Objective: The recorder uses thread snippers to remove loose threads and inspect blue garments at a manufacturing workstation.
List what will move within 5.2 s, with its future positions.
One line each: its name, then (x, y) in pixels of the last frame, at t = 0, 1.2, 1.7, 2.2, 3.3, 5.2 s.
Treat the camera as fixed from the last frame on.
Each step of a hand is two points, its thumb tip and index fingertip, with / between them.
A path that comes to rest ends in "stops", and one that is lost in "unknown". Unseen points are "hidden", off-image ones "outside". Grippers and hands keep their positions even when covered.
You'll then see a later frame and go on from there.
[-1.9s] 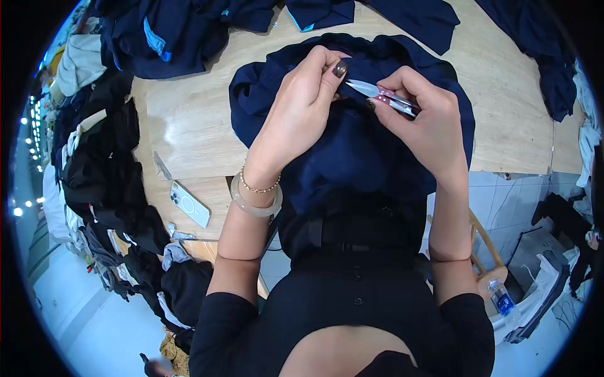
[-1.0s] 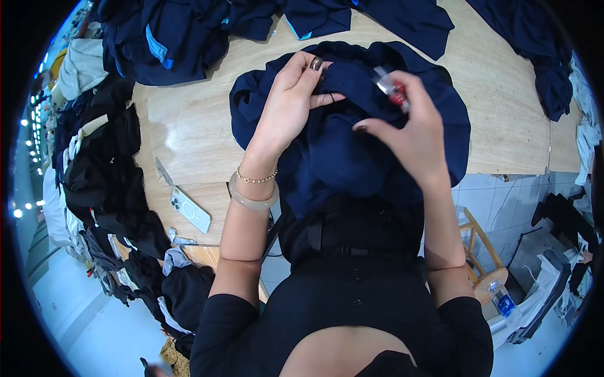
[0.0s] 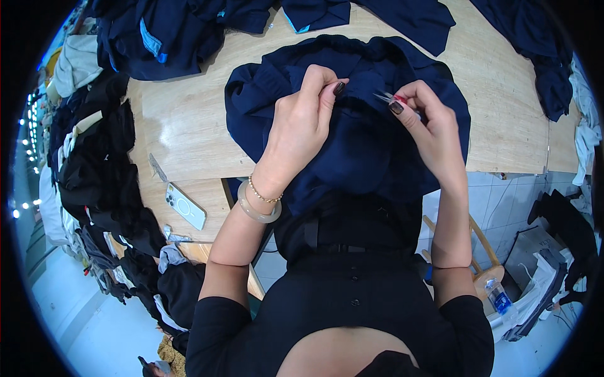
red-handled thread snippers: (396, 100) (386, 99) (401, 85) (396, 94) (443, 96) (405, 104)
left hand: (335, 86)/(331, 83) (343, 87)/(338, 87) (318, 97)/(324, 94) (338, 55)/(348, 69) (323, 77)/(342, 81) (332, 79)/(342, 81)
right hand: (391, 109)/(399, 106) (377, 99)/(395, 99) (393, 85)/(405, 88) (385, 104)/(395, 87) (399, 87)/(400, 78) (393, 113)/(415, 99)

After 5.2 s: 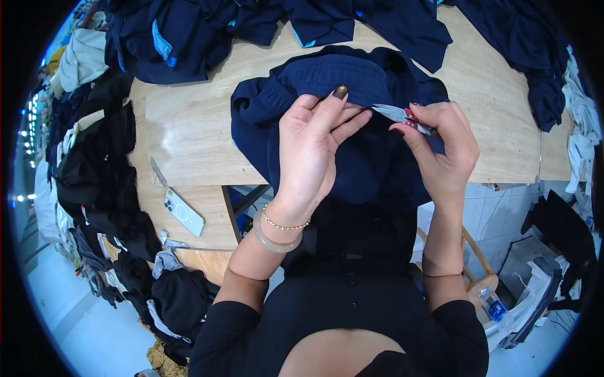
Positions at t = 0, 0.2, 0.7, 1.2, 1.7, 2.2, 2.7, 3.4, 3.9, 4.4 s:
navy blue shorts: (354, 137) (355, 140) (355, 140) (357, 139) (357, 140) (357, 141) (358, 141) (356, 142) (371, 137) (364, 139)
red-handled thread snippers: (404, 118) (399, 114) (412, 115) (417, 112) (410, 114) (408, 108) (405, 114) (413, 109) (519, 58) (427, 108)
left hand: (338, 94)/(348, 95) (341, 95)/(349, 100) (339, 95)/(349, 97) (335, 95)/(348, 102) (335, 96)/(346, 99) (337, 99)/(351, 100) (338, 98)/(347, 102) (337, 99)/(346, 104) (325, 102)/(353, 90) (314, 111)/(343, 94)
right hand: (393, 126)/(414, 113) (390, 124)/(409, 110) (403, 123)/(418, 110) (409, 119)/(422, 109) (400, 119)/(416, 108) (400, 113)/(414, 104) (395, 121)/(412, 110) (410, 112)/(423, 99) (498, 44)/(477, 33) (387, 105)/(381, 91)

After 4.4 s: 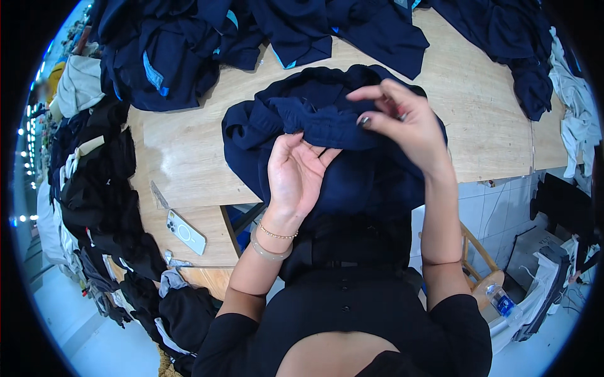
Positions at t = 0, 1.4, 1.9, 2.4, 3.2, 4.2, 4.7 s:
navy blue shorts: (347, 153) (353, 151) (351, 157) (369, 168) (340, 136) (345, 131) (348, 129)
red-handled thread snippers: (402, 117) (463, 97) stops
left hand: (298, 130)/(324, 111) (288, 120)/(333, 98) (305, 127)/(320, 140) (347, 113)/(294, 5) (346, 54)/(333, 25) unknown
right hand: (365, 118)/(358, 105) (398, 113)/(398, 101) (357, 127)/(357, 105) (347, 47)/(342, 27) outside unknown

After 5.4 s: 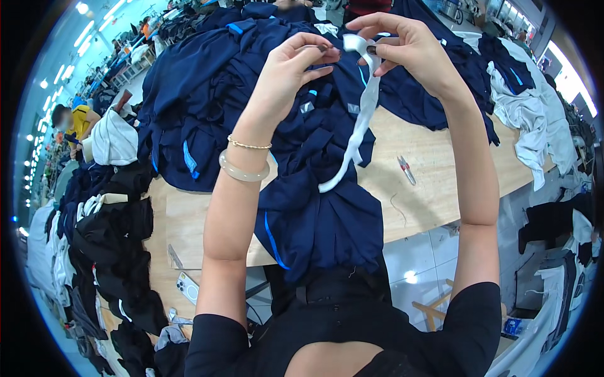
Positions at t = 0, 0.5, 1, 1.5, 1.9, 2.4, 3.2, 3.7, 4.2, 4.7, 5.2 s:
red-handled thread snippers: (406, 170) (406, 170) (406, 170) (403, 165) (408, 165) (415, 169) (373, 175) (375, 176) (383, 179) (420, 189) (434, 183)
long white fabric strip: (366, 104) (377, 98) (328, 111) (352, 151) (360, 148) (359, 149) (365, 143) (366, 140) (369, 138) (413, 132) (431, 167)
left hand: (325, 47)/(336, 46) (328, 57)/(341, 61) (325, 116)/(341, 90) (313, 149)/(323, 131) (318, 148)/(324, 136) (322, 148)/(328, 139) (356, 177)/(372, 159) (360, 182)/(379, 162) (367, 185)/(390, 167) (412, 119)/(429, 96) (388, 115)/(399, 100)
right hand: (372, 47)/(349, 25) (391, 44)/(379, 27) (395, 85)/(392, 72) (400, 165)/(407, 161) (406, 166)/(409, 163) (408, 172)/(400, 172) (373, 176)/(369, 183) (374, 177)/(372, 184) (382, 182)/(379, 188) (417, 192)/(419, 189) (409, 158)/(416, 140)

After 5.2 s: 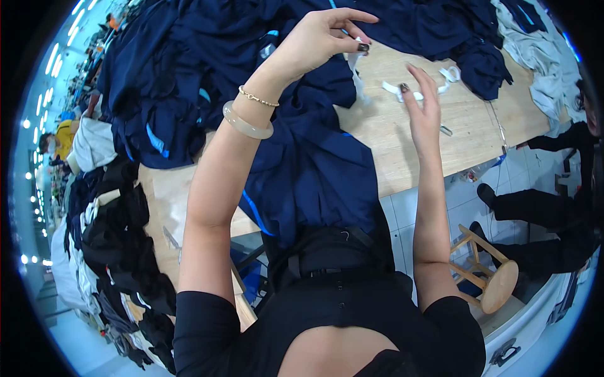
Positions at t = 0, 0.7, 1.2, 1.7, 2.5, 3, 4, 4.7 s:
navy blue shorts: (313, 170) (304, 167) (300, 176) (296, 183) (303, 175) (303, 180) (316, 184) (309, 192)
short white fabric strip: (357, 66) (323, 89) (341, 158) (349, 158) (385, 178) (390, 181) (365, 138) (362, 141)
left hand: (361, 44)/(375, 24) (294, 104)/(288, 114) (282, 147)/(288, 144) (269, 146)/(282, 140) (300, 214)/(315, 209) (273, 184)/(282, 177) (296, 145)/(313, 141) (291, 151)/(297, 152)
right hand: (402, 95)/(409, 73) (307, 98)/(315, 100) (343, 119)/(341, 133) (354, 119)/(352, 132) (379, 151)/(373, 147) (385, 154)/(379, 149) (340, 144)/(333, 132) (338, 142)/(333, 132)

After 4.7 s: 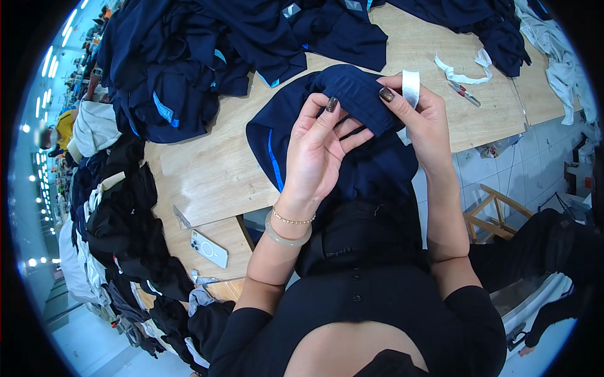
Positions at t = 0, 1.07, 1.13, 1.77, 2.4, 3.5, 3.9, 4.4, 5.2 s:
navy blue shorts: (349, 151) (311, 66) (322, 55) (348, 130) (354, 149) (346, 144) (339, 149) (342, 146) (323, 154)
short white fabric strip: (411, 94) hidden hidden (382, 10) hidden (354, 138) (336, 111) (340, 97) (298, 105)

